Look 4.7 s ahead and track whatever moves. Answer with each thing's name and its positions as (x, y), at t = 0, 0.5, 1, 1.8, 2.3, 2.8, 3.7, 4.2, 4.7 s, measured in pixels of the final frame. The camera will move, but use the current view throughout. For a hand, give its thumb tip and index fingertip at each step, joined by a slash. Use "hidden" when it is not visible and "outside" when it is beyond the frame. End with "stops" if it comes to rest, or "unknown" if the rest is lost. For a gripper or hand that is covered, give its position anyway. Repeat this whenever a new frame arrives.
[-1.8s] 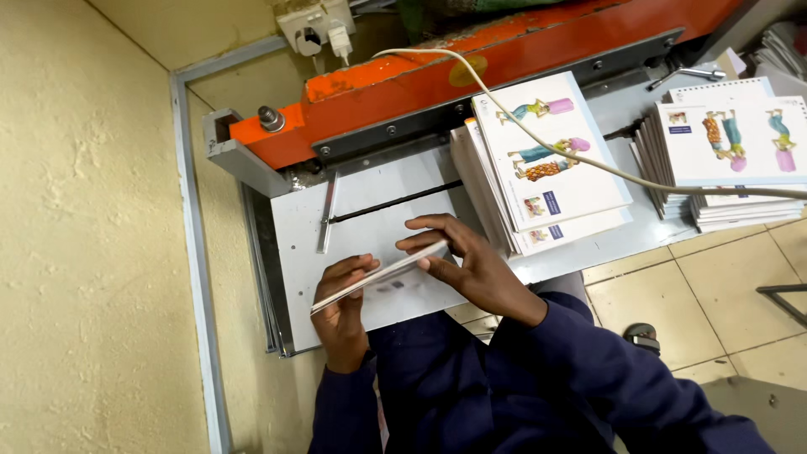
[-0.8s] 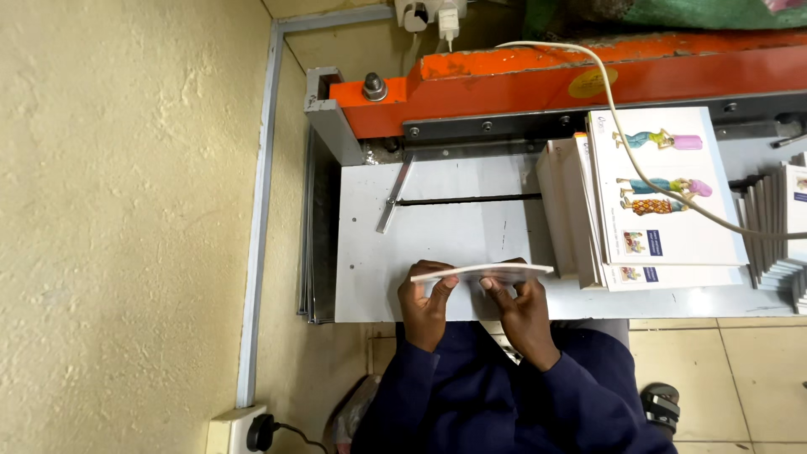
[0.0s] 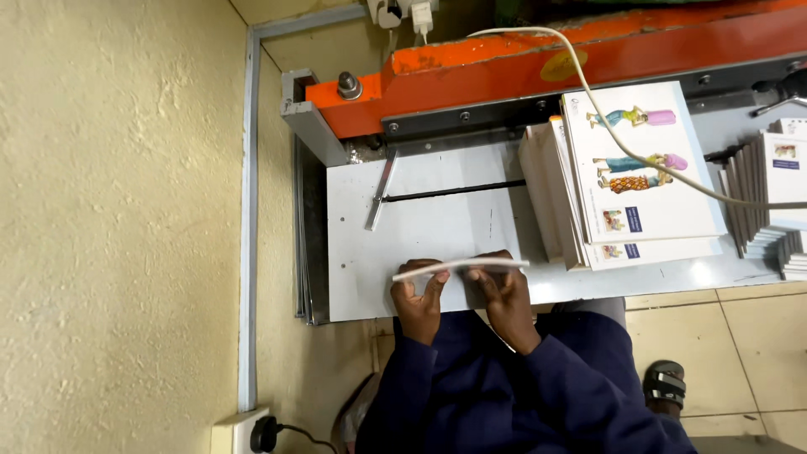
illustrated white booklet: (459, 266) (460, 262) (458, 269) (451, 242) (448, 198) (437, 184) stops
left hand: (445, 270)/(437, 271) (446, 266)/(439, 266) (443, 269)/(435, 270) (442, 250)/(422, 234) (423, 197)/(415, 208) (408, 218)/(397, 202) (405, 210)/(394, 192) stops
right hand: (474, 269)/(474, 269) (477, 265)/(478, 266) (473, 271)/(474, 253) (497, 278)/(490, 264) (488, 224)/(478, 217) (478, 207)/(481, 189) stops

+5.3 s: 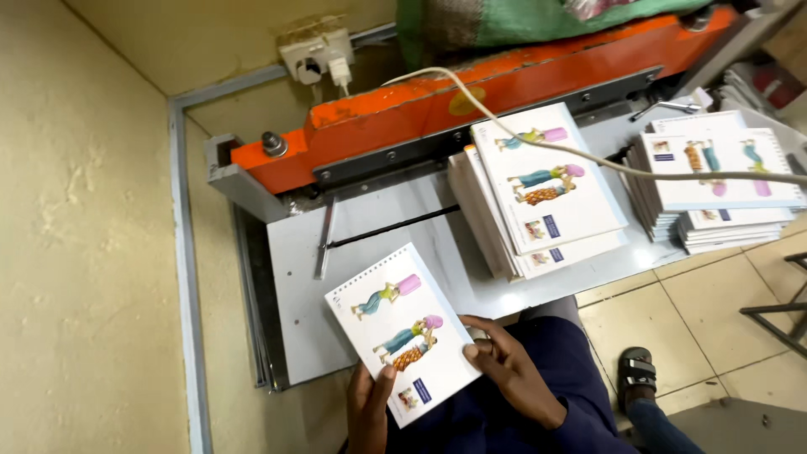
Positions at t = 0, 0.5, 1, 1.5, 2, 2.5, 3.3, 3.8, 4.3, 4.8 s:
illustrated white booklet: (403, 333) (549, 285) (748, 164) (723, 166) (711, 172) stops
left hand: (391, 368)/(392, 339) (521, 356)/(518, 328) (381, 289)/(394, 283) (382, 287)/(396, 282) (383, 288)/(395, 283) (564, 250)/(560, 223) (566, 245)/(546, 222) (569, 233)/(549, 221) (560, 215)/(548, 220) (561, 221)/(550, 216)
right hand: (468, 348)/(457, 319) (602, 342)/(593, 324) (761, 212)/(767, 207) (752, 209)/(752, 211) (785, 206)/(761, 240) (614, 237)/(597, 205) (604, 232)/(579, 219) (612, 224)/(587, 214) (601, 246)/(591, 220) (605, 220)/(590, 208)

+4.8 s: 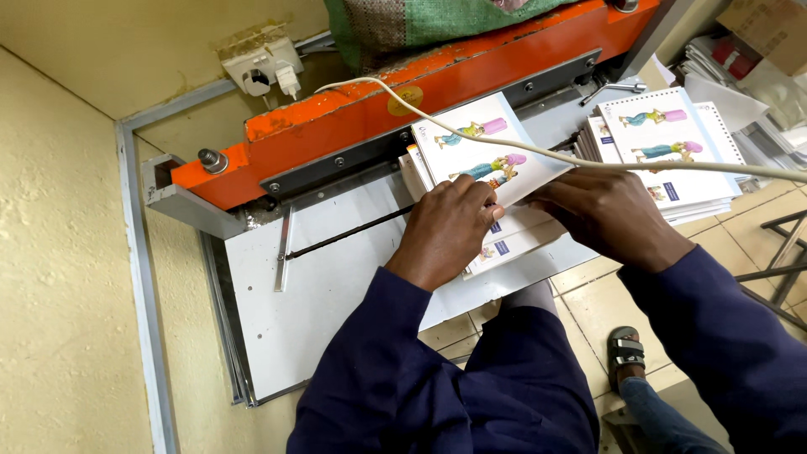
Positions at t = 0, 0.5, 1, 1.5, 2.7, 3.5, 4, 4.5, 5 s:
illustrated white booklet: (490, 156) (486, 153) (445, 227) (350, 309) (364, 294) (352, 247) (344, 234) (339, 225) (340, 225)
left hand: (498, 208)/(488, 204) (498, 215)/(493, 199) (344, 257)/(363, 221) (305, 335)/(315, 306) (340, 306)/(334, 308) (342, 262)/(332, 261) (313, 278)/(316, 273) (307, 267)/(301, 253) (304, 266)/(297, 252)
right hand: (542, 203)/(526, 193) (585, 147)/(557, 178) (502, 245)/(492, 228) (360, 304)/(364, 291) (370, 303)/(374, 295) (392, 272)/(387, 262) (379, 251)/(373, 244) (364, 240)/(367, 219) (366, 238)/(370, 217)

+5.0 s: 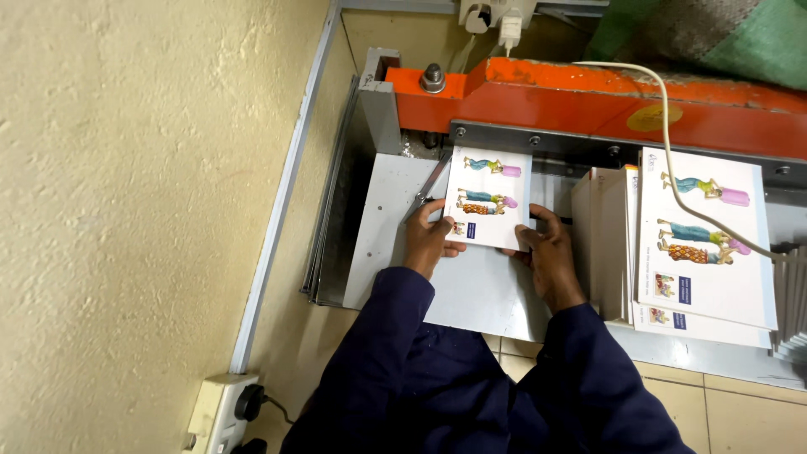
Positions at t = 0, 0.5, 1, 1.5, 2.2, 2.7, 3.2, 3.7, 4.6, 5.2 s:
illustrated white booklet: (488, 198) (497, 188) (502, 188) (504, 202) (592, 379) outside outside outside outside outside
left hand: (447, 218)/(442, 201) (450, 216)/(443, 197) (451, 215)/(444, 198) (451, 220)/(441, 201) (492, 368)/(501, 353) (482, 262)/(488, 259) stops
right hand: (519, 227)/(530, 208) (523, 225)/(532, 206) (523, 225)/(532, 205) (525, 230)/(532, 210) (597, 382)/(578, 341) outside outside outside outside/(806, 222) outside/(796, 234)

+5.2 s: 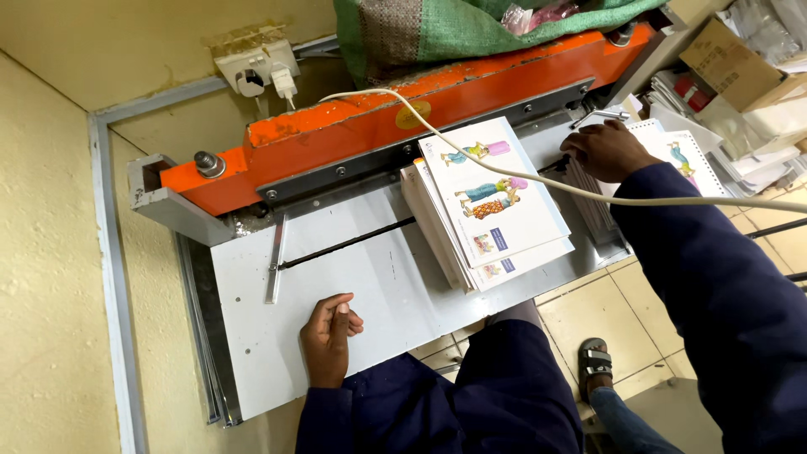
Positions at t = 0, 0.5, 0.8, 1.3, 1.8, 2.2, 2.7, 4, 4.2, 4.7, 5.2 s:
illustrated white booklet: (492, 190) (492, 190) (492, 190) (492, 190) (494, 177) (494, 182) (488, 170) (491, 178) stops
left hand: (343, 304)/(352, 298) (401, 278)/(403, 266) (519, 257)/(514, 217) (512, 254)/(509, 220) (509, 232)/(505, 221) (503, 246)/(504, 221) (495, 225)/(499, 212) (500, 239)/(496, 218) (499, 236)/(495, 218) (498, 253)/(494, 225) (495, 247)/(493, 217)
right hand: (572, 148)/(563, 149) (555, 237)/(539, 220) (538, 250)/(517, 233) (542, 241)/(528, 235) (534, 252)/(536, 239) (537, 235)/(538, 236) (533, 251)/(526, 232) (547, 240)/(556, 238) (534, 256)/(531, 226) (540, 240)/(540, 229) (534, 252)/(525, 236)

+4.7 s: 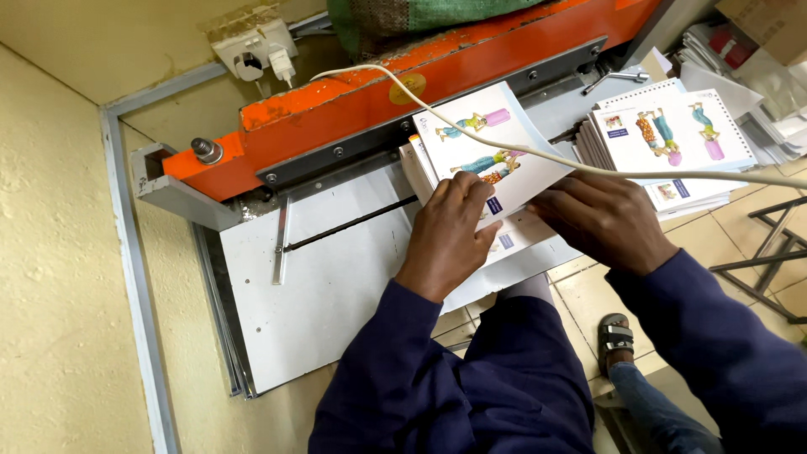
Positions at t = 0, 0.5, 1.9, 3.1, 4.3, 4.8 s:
illustrated white booklet: (490, 154) (492, 152) (487, 151) (483, 142) (347, 333) (358, 290)
left hand: (494, 226)/(488, 197) (491, 219)/(488, 189) (501, 215)/(489, 192) (479, 184)/(479, 183) (314, 354)/(320, 324) (338, 305)/(330, 295)
right hand: (535, 210)/(535, 198) (532, 223)/(522, 207) (533, 195)/(539, 199) (593, 130)/(585, 144) (366, 334)/(360, 311) (376, 295)/(375, 283)

